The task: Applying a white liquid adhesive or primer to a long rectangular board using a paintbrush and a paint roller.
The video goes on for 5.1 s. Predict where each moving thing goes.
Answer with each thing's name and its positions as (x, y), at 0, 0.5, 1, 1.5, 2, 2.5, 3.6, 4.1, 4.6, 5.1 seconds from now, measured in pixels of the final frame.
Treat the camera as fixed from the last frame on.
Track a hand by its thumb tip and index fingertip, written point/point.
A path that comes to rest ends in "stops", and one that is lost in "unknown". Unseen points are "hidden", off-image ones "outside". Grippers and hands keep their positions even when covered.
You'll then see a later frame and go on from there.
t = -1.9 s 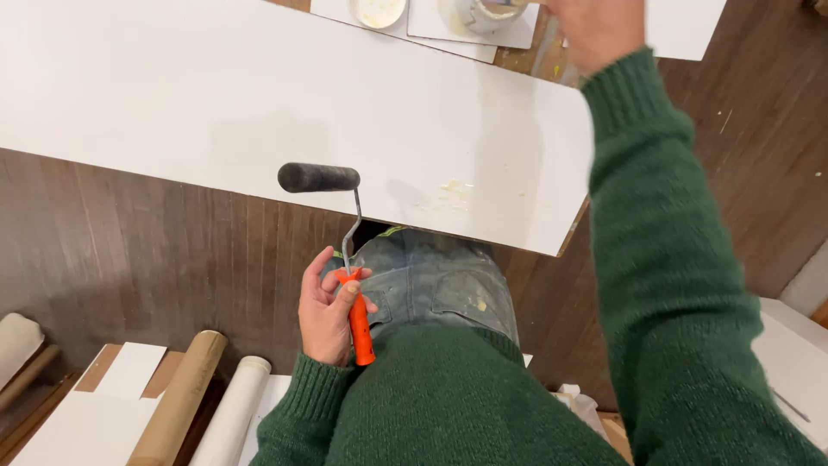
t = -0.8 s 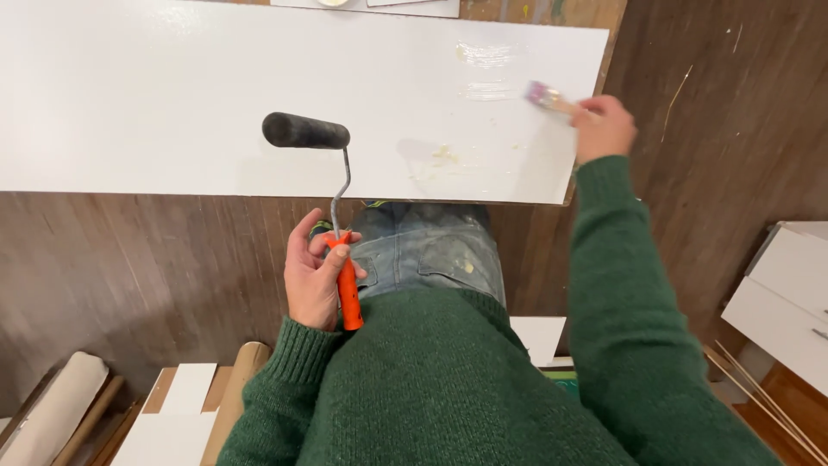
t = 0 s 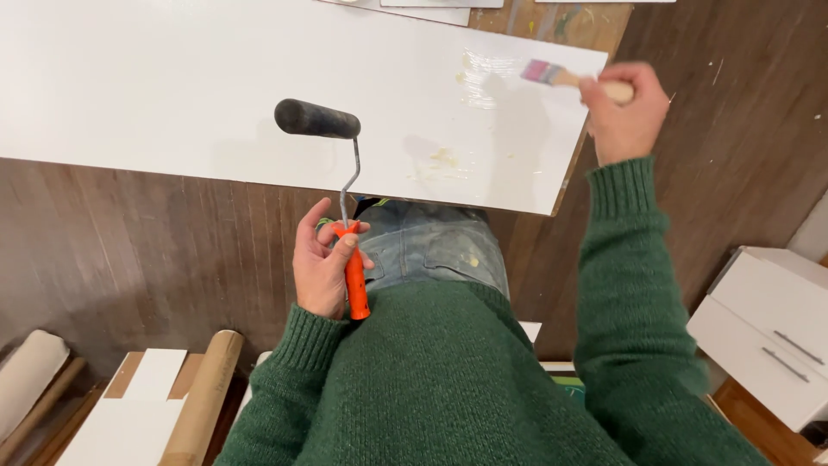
paintbrush with wooden handle and purple bristles: (569, 79) (553, 101) (541, 118) (504, 112) (520, 94) hidden (523, 100) (539, 83) outside (589, 55)
left hand: (353, 235)/(328, 201) (347, 238)/(322, 209) (351, 235)/(328, 202) (359, 238)/(334, 201) (355, 241)/(330, 204) (351, 246)/(333, 214) (371, 261)/(343, 207) (371, 257)/(342, 206) stops
right hand: (588, 77)/(604, 76) outside (576, 116)/(566, 114) (529, 118)/(524, 111) (551, 91)/(539, 88) outside (554, 99)/(544, 98) (570, 85)/(561, 83) outside outside

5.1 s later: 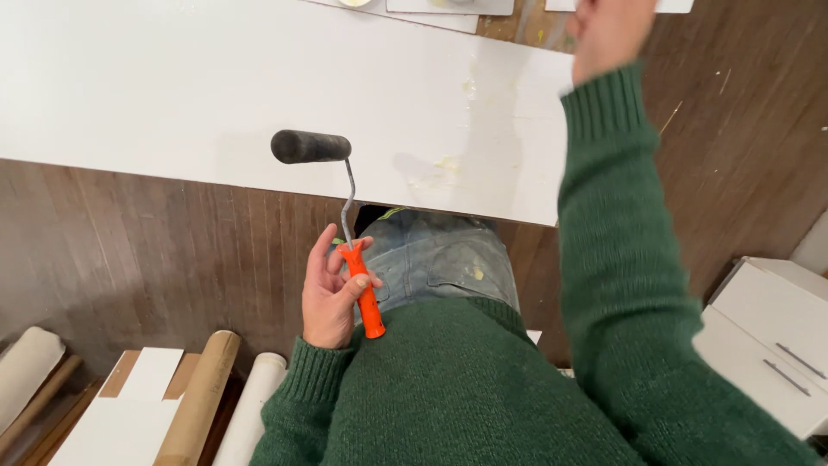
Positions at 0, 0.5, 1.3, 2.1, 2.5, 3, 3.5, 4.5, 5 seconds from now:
paint roller with orange handle and black foam: (352, 192) (364, 190) (372, 191) (380, 190) (382, 190) (384, 193) (381, 193) (358, 200) (358, 194)
paintbrush with wooden handle and purple bristles: (599, 73) (621, 115) (534, 91) (562, 115) (514, 100) (554, 115) (566, 153) outside (490, 141)
left hand: (365, 277)/(334, 226) (372, 275)/(343, 224) (377, 276)/(349, 224) (385, 280)/(355, 224) (385, 279)/(356, 223) (384, 281)/(357, 223) (381, 278)/(353, 224) (365, 283)/(336, 233) (359, 276)/(335, 224)
right hand: outside (645, 124)/(637, 118) (565, 99)/(561, 90) (591, 125)/(587, 116) (544, 102)/(534, 96) (583, 128)/(578, 115) (589, 170)/(589, 156) outside (530, 139)/(517, 137)

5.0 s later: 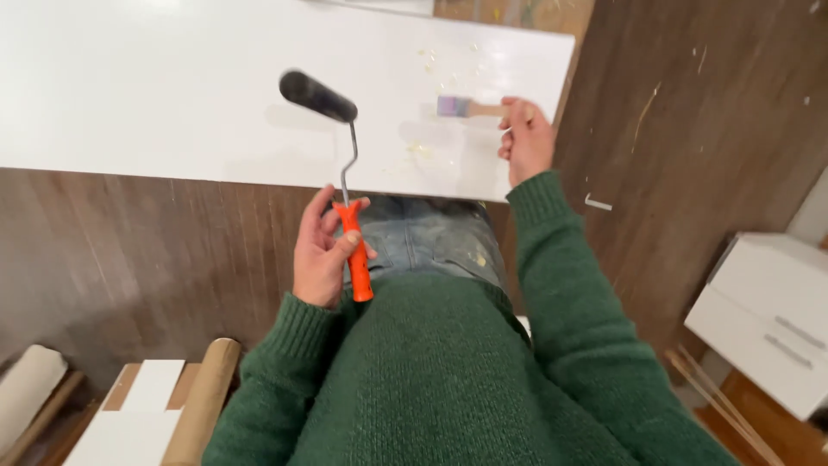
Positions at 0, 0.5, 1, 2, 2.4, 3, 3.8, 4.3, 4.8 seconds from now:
paint roller with orange handle and black foam: (354, 155) (375, 164) (367, 162) (366, 161) (362, 161) (368, 161) (372, 158) (363, 160) (376, 159)
paintbrush with wooden handle and purple bristles: (481, 110) (468, 136) (518, 145) (462, 157) (471, 170) (459, 188) (531, 21) (570, 97) (600, 155)
left hand: (358, 235)/(333, 188) (368, 239)/(345, 187) (360, 237)/(338, 187) (358, 235)/(335, 186) (355, 234)/(334, 186) (359, 239)/(337, 184) (369, 236)/(346, 184) (369, 241)/(340, 191) (375, 239)/(351, 186)
right hand: (521, 105)/(508, 105) (503, 140)/(496, 134) (553, 147)/(548, 142) (490, 160)/(485, 154) (494, 177)/(490, 171) (484, 194)/(480, 188) (563, 36)/(554, 45) outside (625, 162)/(617, 158)

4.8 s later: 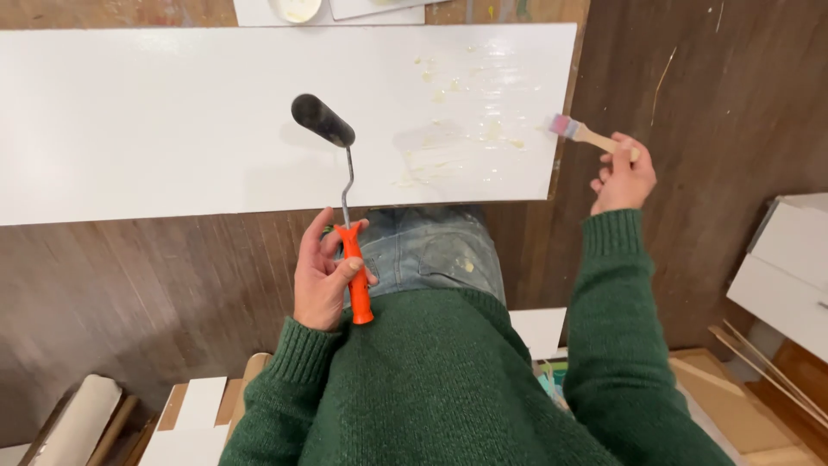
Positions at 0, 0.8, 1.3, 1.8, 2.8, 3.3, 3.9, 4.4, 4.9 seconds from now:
paint roller with orange handle and black foam: (351, 180) (358, 179) (356, 182) (344, 188) (350, 180) (350, 182) (337, 191) (327, 200) (326, 198)
paintbrush with wooden handle and purple bristles: (591, 137) (578, 124) (570, 30) (546, 61) (509, 106) (484, 120) (512, 47) (502, 57) (493, 65)
left hand: (358, 261)/(330, 210) (363, 261)/(335, 209) (365, 261)/(337, 210) (363, 267)/(331, 219) (366, 260)/(334, 211) (366, 261)/(333, 211) (359, 264)/(325, 220) (354, 272)/(320, 233) (352, 270)/(320, 230)
right hand: (619, 142)/(610, 138) (604, 126)/(594, 124) (621, 36)/(601, 27) outside (539, 103)/(534, 102) (509, 121)/(505, 119) (551, 43)/(545, 50) outside (530, 58)/(523, 56)

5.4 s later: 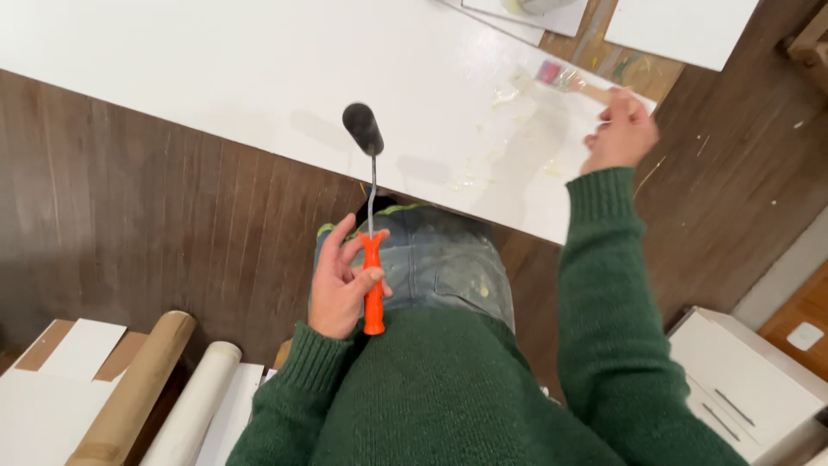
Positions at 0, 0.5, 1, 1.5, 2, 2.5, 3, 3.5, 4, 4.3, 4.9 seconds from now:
paint roller with orange handle and black foam: (374, 188) (368, 188) (373, 187) (373, 196) (378, 203) (372, 201) (380, 201) (375, 208) (408, 184) (492, 183) (521, 175)
paintbrush with wooden handle and purple bristles: (580, 85) (569, 91) (558, 96) (518, 180) (557, 156) (506, 190) (555, 155) hidden hidden hidden (447, 102)
left hand: (379, 269)/(351, 217) (374, 269)/(344, 218) (375, 270)/(348, 215) (372, 274)/(346, 219) (374, 281)/(351, 226) (372, 281)/(345, 226) (376, 281)/(352, 225) (377, 289)/(350, 234) (398, 281)/(382, 215) (394, 272)/(392, 230) (301, 334)/(283, 320)
right hand: (620, 92)/(610, 96) outside/(666, 6) (590, 100)/(576, 100) (542, 165)/(533, 161) (595, 146)/(574, 141) (518, 182)/(515, 174) (563, 167)/(571, 150) (591, 26)/(591, 30) (391, 296)/(385, 277) (472, 279)/(473, 260) (540, 250)/(533, 222)

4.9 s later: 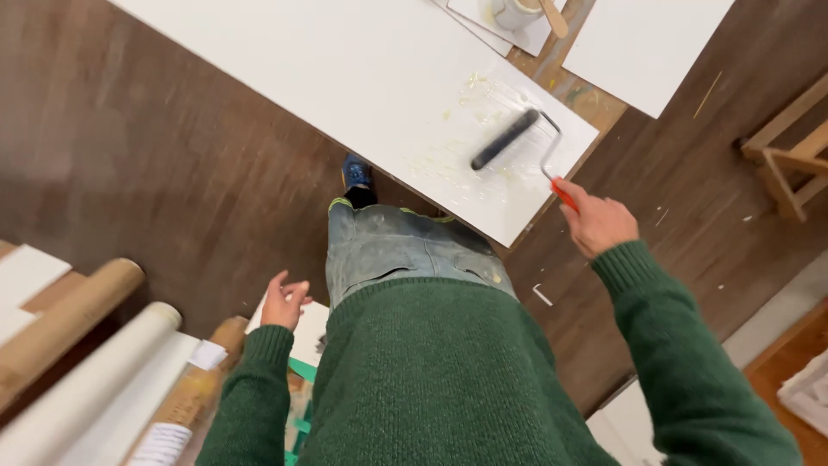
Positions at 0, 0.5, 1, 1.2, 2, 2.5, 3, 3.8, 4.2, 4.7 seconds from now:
paint roller with orange handle and black foam: (556, 137) (455, 60) (524, 124) (516, 115) (525, 150) (392, 74) (516, 167) (578, 145) (526, 84) (606, 98)
paintbrush with wooden handle and purple bristles: (549, 10) outside outside outside outside outside stops
left hand: (305, 285)/(285, 273) (321, 307)/(308, 298) (329, 302)/(315, 295) (333, 304)/(317, 298) (330, 302)/(318, 295) (330, 312)/(319, 305) (334, 296)/(320, 288) (321, 291)/(302, 280) (347, 293)/(326, 283) (359, 322)/(338, 314)
right hand: (563, 208)/(561, 182) (482, 122)/(472, 101) (546, 186)/(539, 167) (546, 174)/(534, 155) (553, 213)/(540, 191) (428, 135)/(413, 117) (539, 230)/(528, 209) (603, 207)/(593, 184) (544, 148)/(537, 123) (637, 157)/(626, 137)

